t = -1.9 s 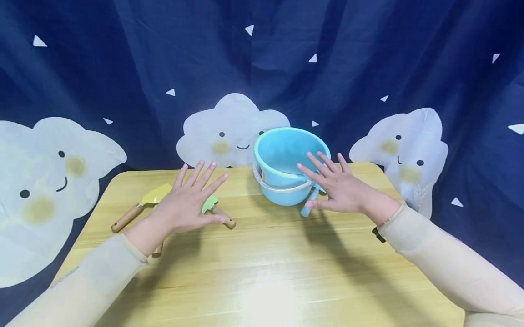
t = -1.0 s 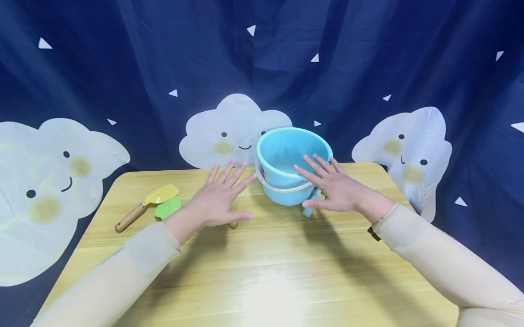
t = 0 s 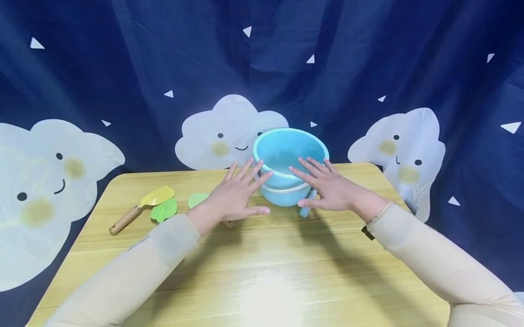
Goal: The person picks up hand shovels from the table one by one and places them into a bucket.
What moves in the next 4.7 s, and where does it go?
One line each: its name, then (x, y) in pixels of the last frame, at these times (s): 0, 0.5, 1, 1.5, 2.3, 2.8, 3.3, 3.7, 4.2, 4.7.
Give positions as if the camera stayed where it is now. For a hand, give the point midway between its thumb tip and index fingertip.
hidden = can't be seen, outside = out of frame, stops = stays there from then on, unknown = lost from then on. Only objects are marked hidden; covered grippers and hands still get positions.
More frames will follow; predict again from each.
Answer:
light blue plastic bucket: (289, 168) (289, 168) (289, 168) (290, 168) (289, 167) (286, 168) (280, 171) (278, 172) (272, 173) (267, 176)
left hand: (270, 191) (275, 184) (280, 180) (282, 179) (277, 177) (275, 179) (267, 184) (265, 184) (259, 187) (253, 191)

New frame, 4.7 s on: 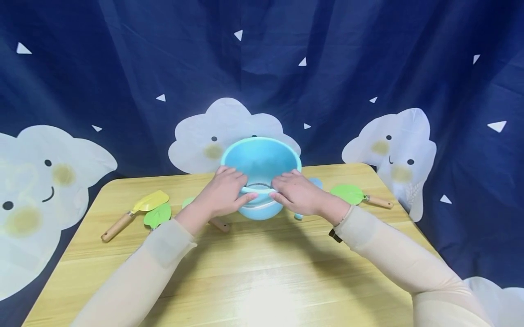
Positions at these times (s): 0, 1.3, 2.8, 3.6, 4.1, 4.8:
light blue plastic bucket: (261, 178) (256, 187) (254, 198) stops
left hand: (248, 193) (243, 207) (243, 224) (243, 222) (224, 200) (177, 184)
right hand: (273, 197) (269, 208) (271, 223) stops

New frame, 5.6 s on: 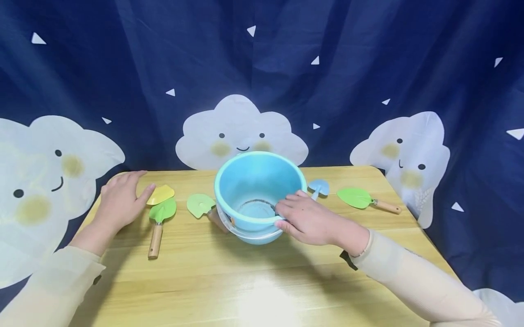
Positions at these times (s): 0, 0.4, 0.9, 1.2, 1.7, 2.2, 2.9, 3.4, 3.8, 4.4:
left hand: (146, 178) (135, 181) (137, 191) (137, 197) (136, 205) (136, 209) (128, 216) (129, 216) (131, 214) (133, 203)

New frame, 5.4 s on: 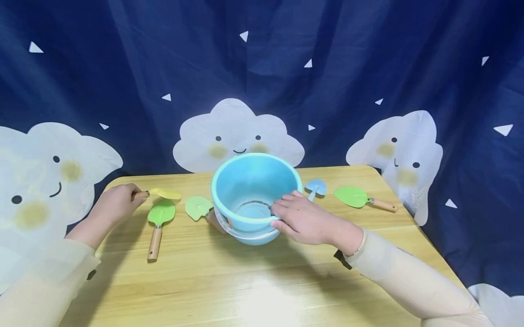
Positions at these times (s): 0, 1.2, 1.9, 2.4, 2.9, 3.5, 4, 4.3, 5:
yellow shovel with wooden handle: (149, 193) (165, 166) (193, 158) (212, 160) (227, 173) (243, 187) (249, 191) (252, 192) (259, 198)
left hand: (141, 197) (154, 171) (180, 164) (201, 164) (217, 177) (233, 190) (244, 192) (246, 194) (252, 200)

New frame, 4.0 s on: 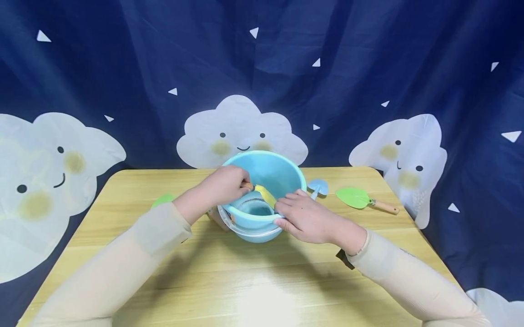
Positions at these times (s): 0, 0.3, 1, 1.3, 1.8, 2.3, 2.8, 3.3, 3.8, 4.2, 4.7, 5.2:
yellow shovel with wooden handle: (255, 188) (257, 189) (264, 196) (265, 197) (262, 199) (258, 202) stops
left hand: (249, 189) (250, 191) (257, 197) (258, 198) (256, 202) (253, 204) (252, 204) (252, 204) (252, 203) (254, 197) (263, 174) (248, 165)

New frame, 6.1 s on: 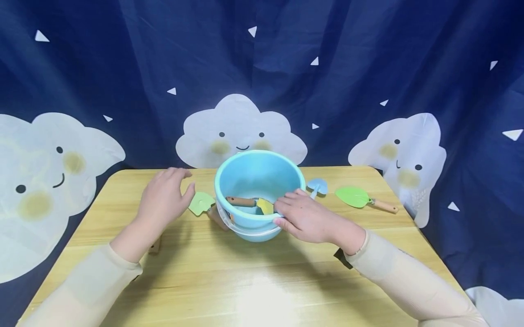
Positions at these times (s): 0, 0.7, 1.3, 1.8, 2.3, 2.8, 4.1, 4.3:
green leaf-shaped shovel with wooden handle: (156, 247) (156, 247) (156, 247) (160, 219) (160, 221) (160, 221) (156, 215) (155, 213)
left hand: (188, 179) (171, 201) (163, 216) (158, 226) (155, 232) (155, 238) (146, 229) (147, 226)

